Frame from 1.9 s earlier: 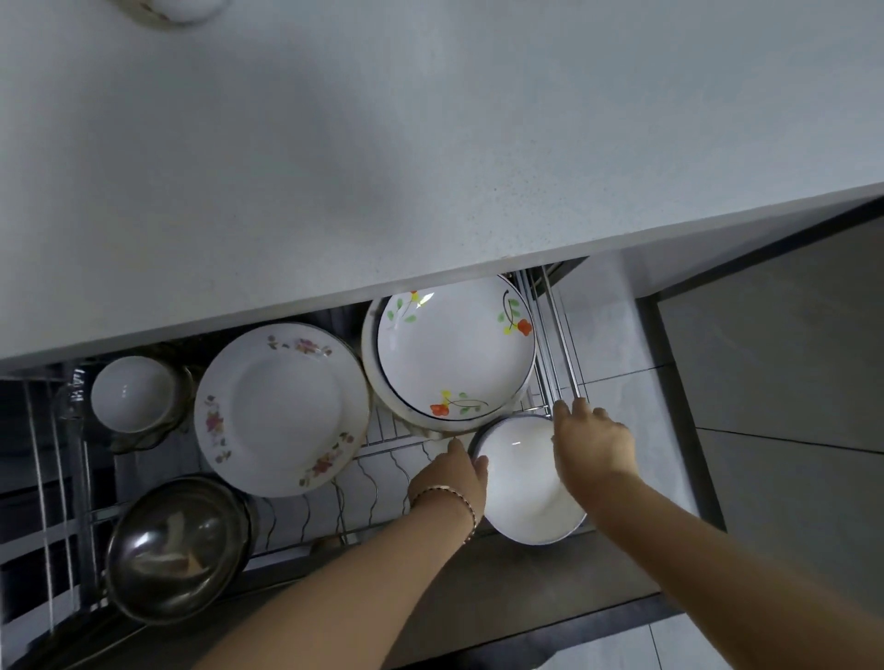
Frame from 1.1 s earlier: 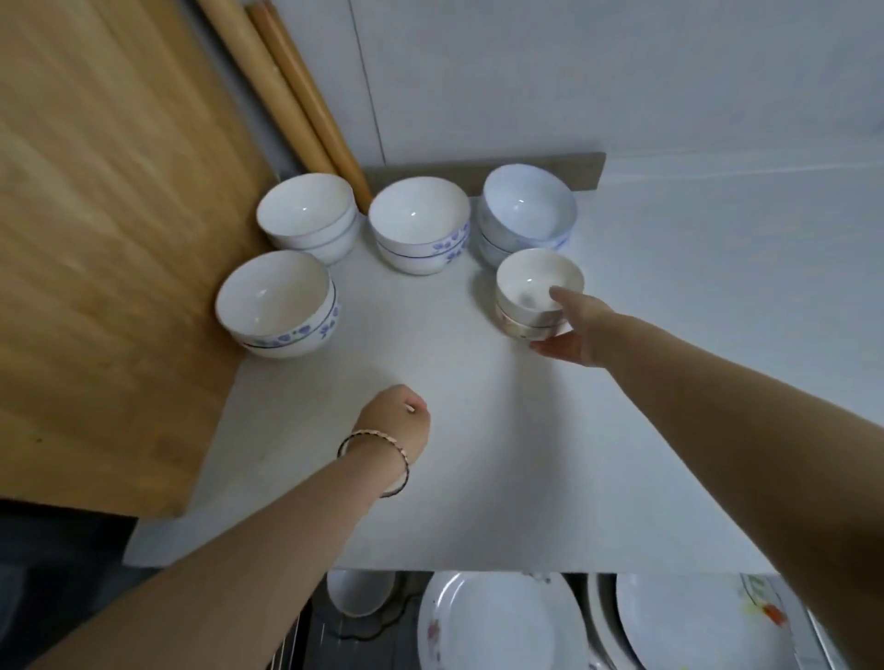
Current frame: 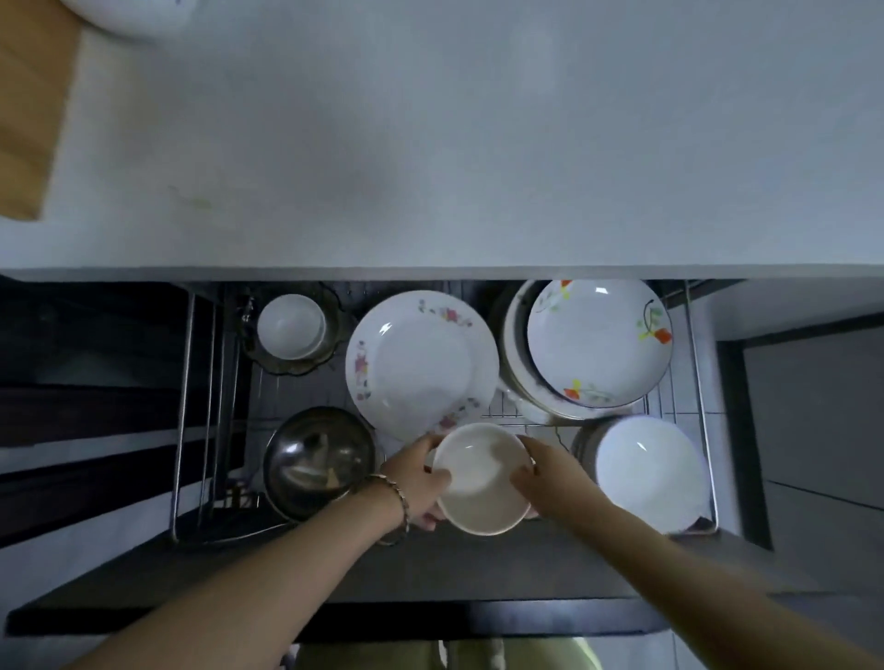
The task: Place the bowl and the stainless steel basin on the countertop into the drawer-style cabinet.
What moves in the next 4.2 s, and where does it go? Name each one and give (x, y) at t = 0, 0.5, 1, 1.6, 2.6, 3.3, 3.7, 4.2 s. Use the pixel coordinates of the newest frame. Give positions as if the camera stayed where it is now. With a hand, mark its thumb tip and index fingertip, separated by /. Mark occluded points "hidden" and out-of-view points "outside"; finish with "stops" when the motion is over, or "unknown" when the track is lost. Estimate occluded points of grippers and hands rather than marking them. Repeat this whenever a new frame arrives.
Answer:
stack of small white bowls: (482, 478) (446, 480) (449, 481) (428, 483) (416, 468) stops
stack of pale blue bowls: outside outside outside outside outside outside outside (373, 168)
left hand: (444, 468)/(445, 437) (372, 449)/(385, 447) (367, 435)/(381, 430) (360, 436)/(374, 431) (345, 351)/(361, 345) outside (295, 31)/(312, 17) (286, 145)/(289, 119)
right hand: (516, 472)/(499, 442) (477, 469)/(472, 443) (466, 467)/(477, 447) (460, 476)/(455, 453) (415, 413)/(422, 395) outside outside (424, 162)/(411, 169)

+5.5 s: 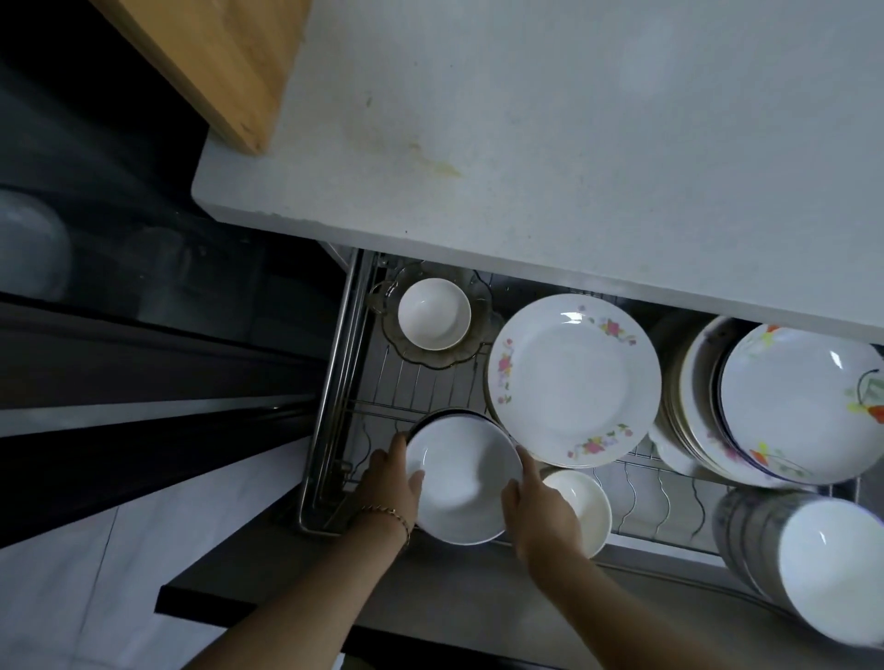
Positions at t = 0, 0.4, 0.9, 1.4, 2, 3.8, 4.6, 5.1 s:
stack of blue-patterned white bowls: outside outside outside outside (738, 182) (656, 522) (675, 528) (682, 521)
left hand: (421, 464)/(406, 433) (422, 458)/(401, 429) (424, 46)/(420, 27) outside (636, 213)/(661, 136) (592, 477)/(593, 465) (609, 476)/(609, 467) (657, 488)/(637, 480)
right hand: (515, 476)/(518, 434) (515, 477)/(523, 457) (601, 41)/(580, 68) outside outside/(877, 115) (681, 477)/(675, 462) (693, 478)/(674, 459) (719, 529)/(728, 492)

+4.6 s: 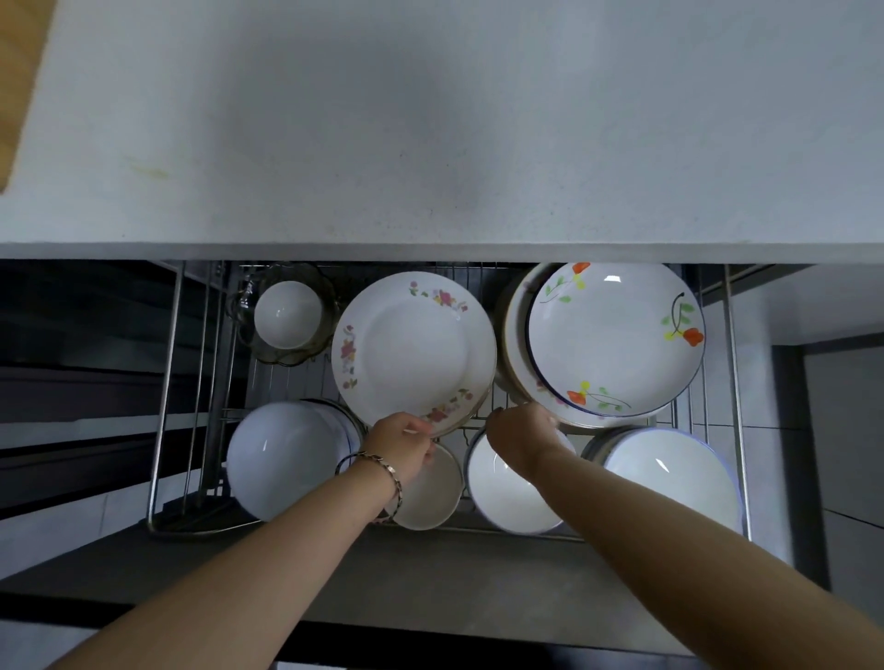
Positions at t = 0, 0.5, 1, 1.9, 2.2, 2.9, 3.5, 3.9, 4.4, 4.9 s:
stack of blue-patterned white bowls: (514, 481) (519, 473) (515, 475) (519, 473) (517, 445) stops
stack of blue-patterned white bowls: outside outside outside outside outside outside outside outside (576, 480) (569, 527)
left hand: (419, 436)/(431, 430) (482, 443)/(475, 439) (481, 449)/(479, 444) (490, 449)/(483, 414) (473, 440)/(471, 445) outside outside (258, 36)/(260, 12) (505, 441)/(511, 430) (502, 450)/(501, 450)
right hand: (526, 429)/(515, 414) (555, 475)/(573, 438) (553, 463)/(571, 437) (547, 464)/(567, 440) (556, 456)/(555, 450) outside outside (412, 45)/(389, 29) (625, 440)/(595, 401) (578, 451)/(548, 411)

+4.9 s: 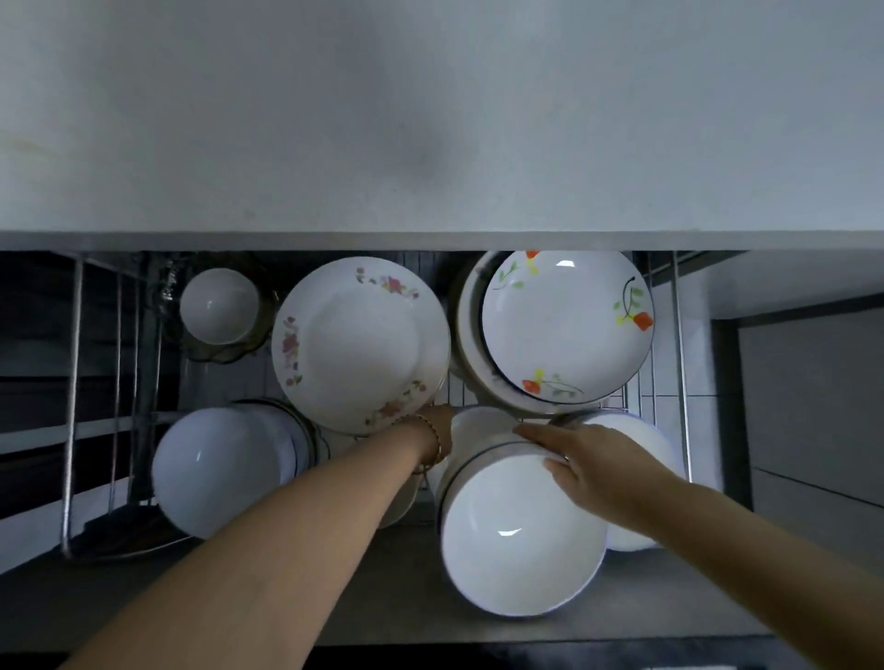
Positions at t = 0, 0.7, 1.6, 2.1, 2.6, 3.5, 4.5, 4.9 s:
stack of blue-patterned white bowls: (522, 528) (488, 482) (470, 468) (470, 468) (470, 468) (470, 468) hidden hidden
stack of blue-patterned white bowls: outside outside outside outside outside outside (499, 487) (497, 492)
left hand: (458, 442)/(457, 441) (454, 417)/(443, 458) (422, 429)/(419, 426) outside outside (10, 105)/outside (438, 490)/(438, 450) (399, 486)/(385, 478)
right hand: (531, 446)/(502, 405) (505, 414)/(484, 400) (506, 413)/(496, 400) outside outside (237, 61)/(188, 35) (557, 463)/(542, 437) (540, 464)/(562, 443)

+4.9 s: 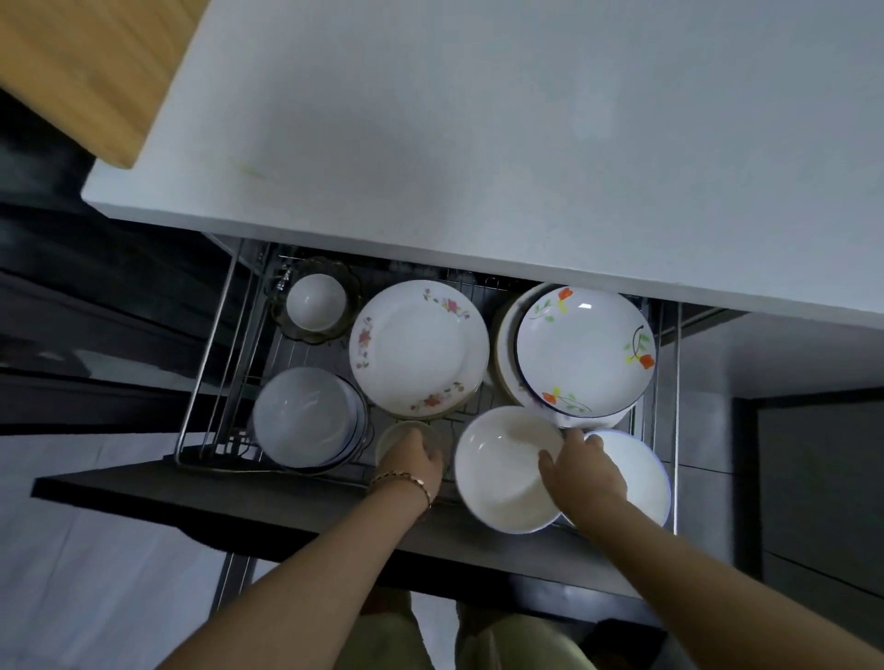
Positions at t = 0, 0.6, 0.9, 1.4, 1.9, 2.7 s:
stack of blue-patterned white bowls: (510, 468) (501, 484) (501, 484) (501, 484) (501, 484) hidden
pull-out dish rack drawer: (442, 412) (441, 415) (441, 414) (451, 354) (453, 318) (456, 307)
left hand: (435, 445)/(423, 443) (330, 547)/(341, 550) (332, 546)/(340, 550) (360, 427)/(362, 429) (373, 321)/(391, 309) (386, 268)/(391, 280)
right hand: (547, 449)/(568, 441) (429, 569)/(424, 592) (423, 547)/(416, 551) (445, 447)/(436, 452) (485, 348)/(485, 339) (489, 287)/(485, 292)

